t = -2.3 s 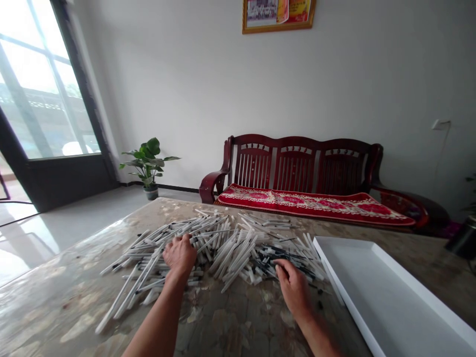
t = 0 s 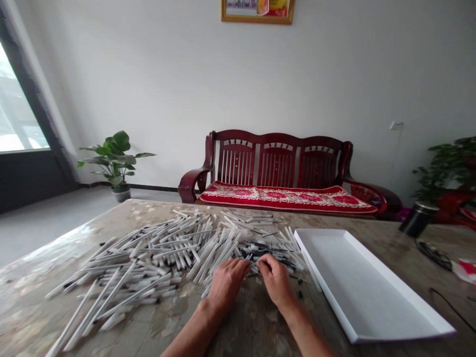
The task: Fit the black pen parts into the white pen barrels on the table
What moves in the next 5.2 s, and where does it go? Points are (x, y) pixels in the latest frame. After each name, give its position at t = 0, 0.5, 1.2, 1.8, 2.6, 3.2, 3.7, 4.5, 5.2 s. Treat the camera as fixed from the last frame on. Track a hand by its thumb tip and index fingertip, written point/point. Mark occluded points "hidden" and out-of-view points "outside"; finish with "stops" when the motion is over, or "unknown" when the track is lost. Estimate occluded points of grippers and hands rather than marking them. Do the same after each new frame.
white pen barrel: (248, 262) (247, 259) (246, 258) (239, 255) (211, 243) hidden hidden hidden hidden
white pen barrel: hidden hidden hidden hidden hidden hidden (233, 260) (245, 264) (247, 263)
left hand: (248, 267)/(250, 267) (248, 265)/(249, 265) (247, 264)/(248, 265) (242, 260)/(242, 259) (207, 250)/(212, 239) (191, 245)/(191, 244) (233, 270)/(235, 275) (242, 271)/(247, 268) (244, 269)/(247, 267)
right hand: (258, 260)/(256, 267) (259, 261)/(255, 259) (264, 259)/(259, 254) (275, 252)/(272, 253) (278, 254)/(276, 249) (267, 264)/(261, 261) (267, 263)/(262, 260) (259, 262)/(253, 262) (258, 262)/(256, 260)

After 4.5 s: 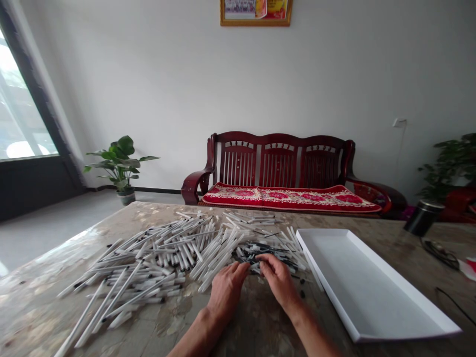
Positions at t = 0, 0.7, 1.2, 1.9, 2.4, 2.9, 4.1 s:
white pen barrel: (248, 264) (249, 263) (249, 263) (251, 263) (248, 257) (245, 256) (207, 244)
left hand: (245, 271)/(249, 269) (246, 269)/(250, 267) (247, 270)/(250, 268) (249, 271)/(252, 267) (241, 263)/(244, 261) (241, 257)/(244, 255) (210, 247)/(211, 240)
right hand: (261, 262)/(256, 262) (260, 262)/(258, 260) (261, 260)/(259, 262) (262, 258)/(261, 268) (273, 252)/(270, 259) (267, 254)/(263, 255) (281, 257)/(275, 254)

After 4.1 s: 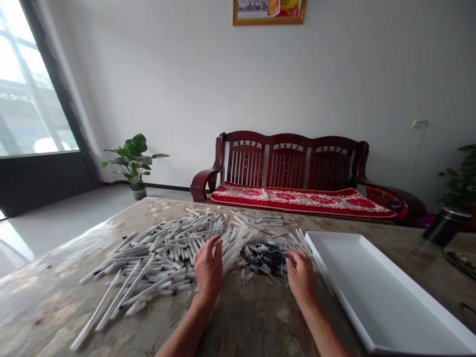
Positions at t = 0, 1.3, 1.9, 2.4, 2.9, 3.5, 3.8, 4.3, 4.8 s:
white pen barrel: hidden hidden (220, 244) (246, 259) (245, 261) (245, 260) (245, 260) (241, 260) (245, 261)
left hand: (219, 245)/(221, 238) (193, 257)/(191, 245) (232, 246)/(227, 244) (255, 259)/(252, 260) stops
right hand: (290, 259)/(284, 255) (287, 259)/(281, 257) (276, 259)/(270, 258) (265, 264)/(263, 272) (266, 263)/(263, 265) (267, 259)/(264, 268) (267, 261)/(263, 262) (274, 261)/(269, 256) (270, 260)/(268, 265)

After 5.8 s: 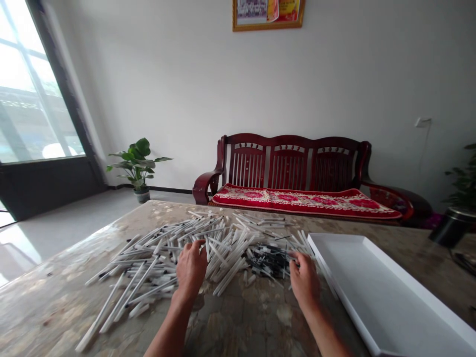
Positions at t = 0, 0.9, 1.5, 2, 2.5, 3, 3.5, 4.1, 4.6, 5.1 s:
white pen barrel: hidden hidden hidden (241, 252) (250, 260) (253, 260) (253, 262) (252, 260) (248, 258) (222, 247)
thin pen refill: hidden hidden hidden hidden hidden hidden hidden hidden (270, 261) (283, 251)
left hand: (203, 247)/(205, 241) (217, 253)/(224, 252) (216, 249)/(222, 245) (236, 245)/(235, 247) (245, 253)/(242, 254) (247, 254)/(244, 257) (248, 255)/(244, 258) (247, 254)/(243, 257) (244, 253)/(241, 256) (222, 242)/(221, 245)
right hand: (293, 260)/(289, 254) (288, 262)/(281, 260) (287, 263)/(280, 262) (276, 260)/(268, 265) (270, 265)/(266, 265) (272, 262)/(269, 267) (272, 261)/(269, 271) (272, 262)/(268, 263) (279, 262)/(275, 256) (296, 255)/(294, 254)

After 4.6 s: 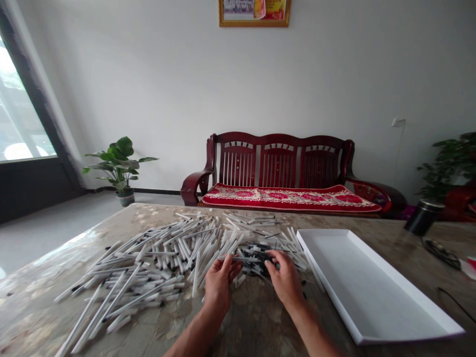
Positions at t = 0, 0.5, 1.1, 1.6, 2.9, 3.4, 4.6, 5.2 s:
white pen barrel: (238, 259) (211, 249) hidden hidden hidden hidden hidden hidden
thin pen refill: (260, 260) (273, 249) (268, 251) hidden hidden hidden hidden hidden
left hand: (234, 254)/(230, 257) (210, 244)/(210, 248) (228, 270)/(228, 251) (217, 254)/(217, 240) (170, 276)/(160, 258) (174, 274)/(175, 269) (246, 278)/(250, 277) (241, 266)/(242, 264)
right hand: (268, 260)/(265, 254) (285, 252)/(283, 252) (281, 258)/(277, 252) (275, 263)/(271, 257) (272, 264)/(267, 261) (272, 264)/(266, 262) (258, 265)/(255, 275) (259, 266)/(253, 269)

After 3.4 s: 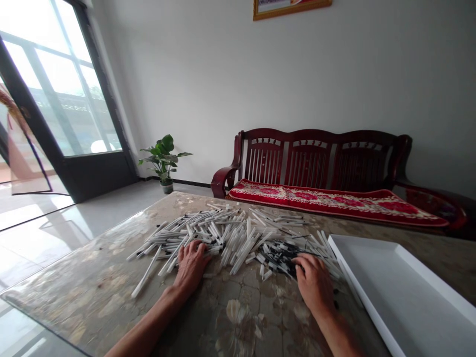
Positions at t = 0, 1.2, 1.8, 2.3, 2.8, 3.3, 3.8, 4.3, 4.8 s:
white pen barrel: hidden (268, 262) (268, 257) (260, 255) stops
left hand: (207, 256)/(207, 252) (272, 272)/(275, 272) (267, 261)/(269, 259) (256, 249)/(252, 249) (260, 250)/(256, 253) stops
right hand: (300, 265)/(293, 261) (285, 263)/(282, 272) (286, 264)/(280, 265) (281, 262)/(278, 278) (283, 262)/(279, 264) (285, 260)/(279, 268) (284, 262)/(280, 264) (285, 259)/(280, 261) (292, 258)/(288, 254)

